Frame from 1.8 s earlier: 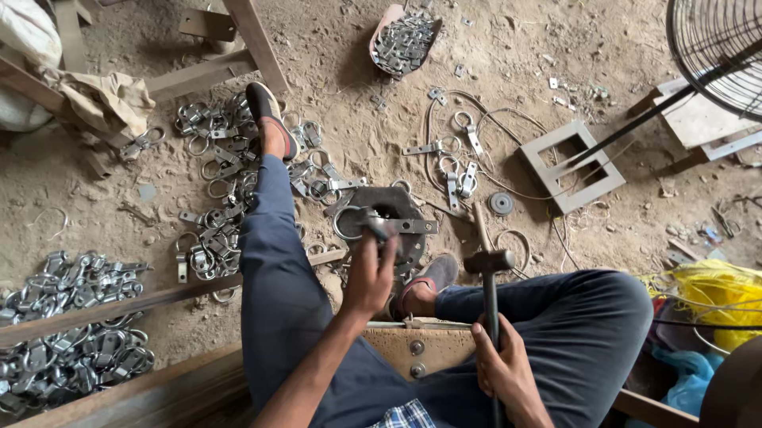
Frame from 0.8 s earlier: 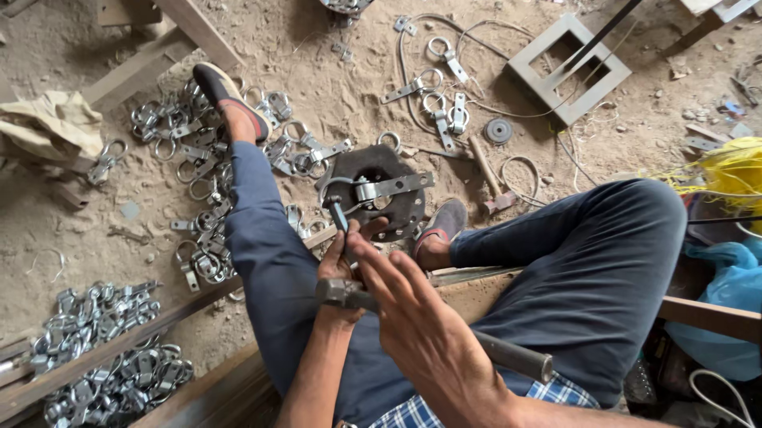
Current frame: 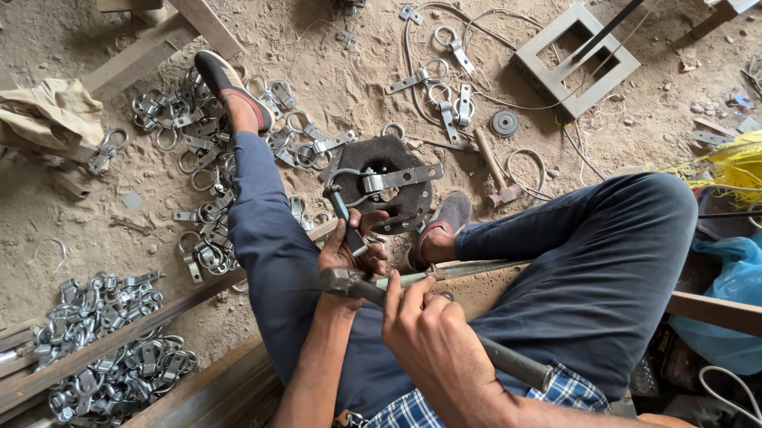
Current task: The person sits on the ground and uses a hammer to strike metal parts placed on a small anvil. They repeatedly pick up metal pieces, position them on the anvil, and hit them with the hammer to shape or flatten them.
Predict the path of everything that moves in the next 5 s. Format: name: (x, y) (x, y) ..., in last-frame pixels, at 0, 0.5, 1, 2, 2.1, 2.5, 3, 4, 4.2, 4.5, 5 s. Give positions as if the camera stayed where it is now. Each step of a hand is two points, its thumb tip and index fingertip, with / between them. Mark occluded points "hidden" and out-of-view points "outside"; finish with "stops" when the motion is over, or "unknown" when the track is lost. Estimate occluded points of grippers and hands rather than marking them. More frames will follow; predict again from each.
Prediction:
metal-handled hammer: (423, 323) (425, 312) (444, 256) (435, 265) stops
short steel punch: (348, 225) (343, 217) (322, 213) (359, 221) stops
left hand: (337, 219)/(355, 224) (334, 219)/(353, 223) (329, 218)/(328, 224) (368, 225)/(366, 226) stops
right hand: (419, 309)/(402, 265) (419, 309)/(412, 282) (428, 259)/(430, 233) (422, 280)/(413, 250) (420, 279)/(411, 257) (419, 279)/(410, 258) (419, 279)/(412, 253) (421, 278)/(417, 273) stops

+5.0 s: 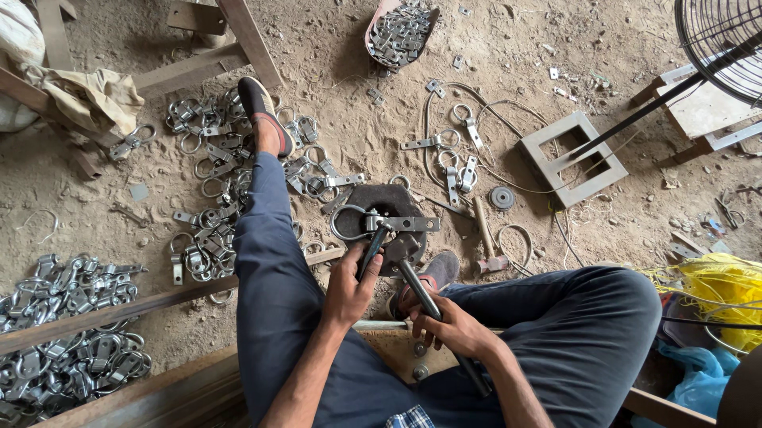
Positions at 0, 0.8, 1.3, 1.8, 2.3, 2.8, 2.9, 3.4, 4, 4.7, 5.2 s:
short steel punch: (373, 248) (373, 247) (372, 248) (374, 248) (374, 248) (374, 248) (375, 247) (435, 288) (448, 288) (470, 261) (488, 211)
left hand: (380, 255)/(380, 255) (381, 254)/(381, 253) (380, 255)/(382, 255) (381, 255)/(383, 255) (380, 256)/(383, 256) (382, 255)/(383, 252) (381, 254)/(383, 252) (432, 299)/(425, 278) (412, 292)/(407, 268) (376, 231)/(361, 204) (360, 223)/(359, 194)
right hand: (416, 317)/(411, 310) (416, 316)/(413, 305) (418, 317)/(415, 309) (417, 318)/(414, 309) (423, 298)/(416, 296) (422, 297)/(417, 280) (428, 296)/(422, 280) (468, 281)/(454, 274) (476, 275)/(466, 280) (489, 262)/(475, 256) (500, 186)/(503, 215)

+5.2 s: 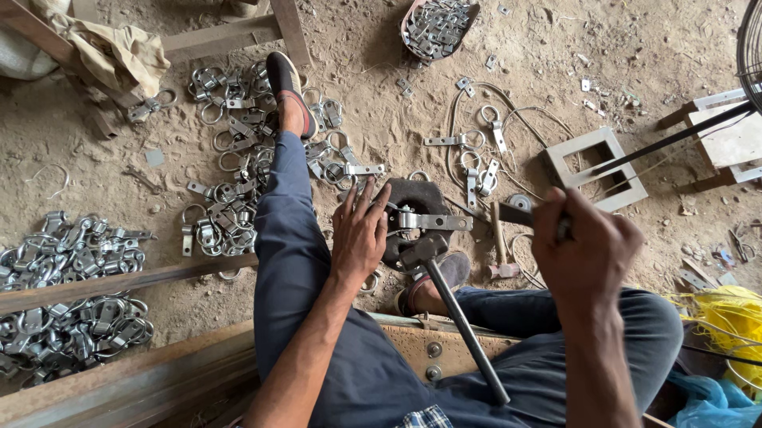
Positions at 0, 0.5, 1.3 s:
short steel punch: (530, 219) (540, 187) (465, 213)
right hand: (548, 195)/(544, 225) (549, 158)/(550, 189) (457, 208)/(471, 200)

